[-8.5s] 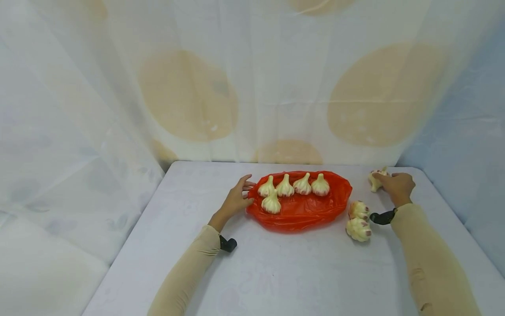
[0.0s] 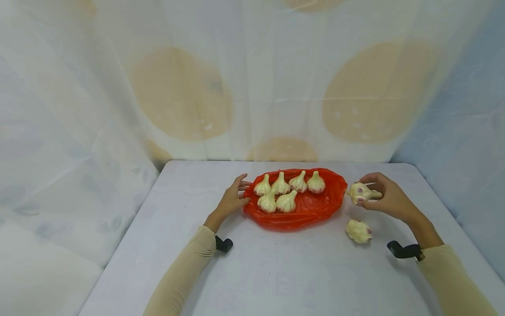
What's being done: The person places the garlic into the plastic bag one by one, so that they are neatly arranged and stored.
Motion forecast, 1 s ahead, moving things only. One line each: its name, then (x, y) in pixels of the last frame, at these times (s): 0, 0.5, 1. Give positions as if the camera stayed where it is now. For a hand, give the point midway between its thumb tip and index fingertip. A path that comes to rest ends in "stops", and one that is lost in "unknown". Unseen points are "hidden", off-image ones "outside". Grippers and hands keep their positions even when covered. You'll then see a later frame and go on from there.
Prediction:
purple-tinged white garlic bulb: (361, 193) (344, 187) (321, 191)
right hand: (358, 192) (342, 188) (320, 192)

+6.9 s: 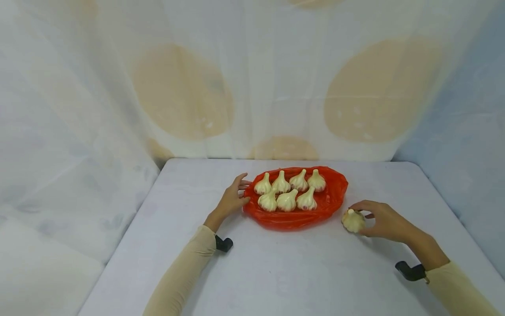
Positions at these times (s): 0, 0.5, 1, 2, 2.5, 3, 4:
large white garlic bulb: (353, 221) (353, 221) (356, 211) (333, 187) (326, 193) (325, 197) (325, 198)
right hand: (353, 221) (353, 221) (357, 212) (335, 188) (329, 193) (328, 196) (326, 197)

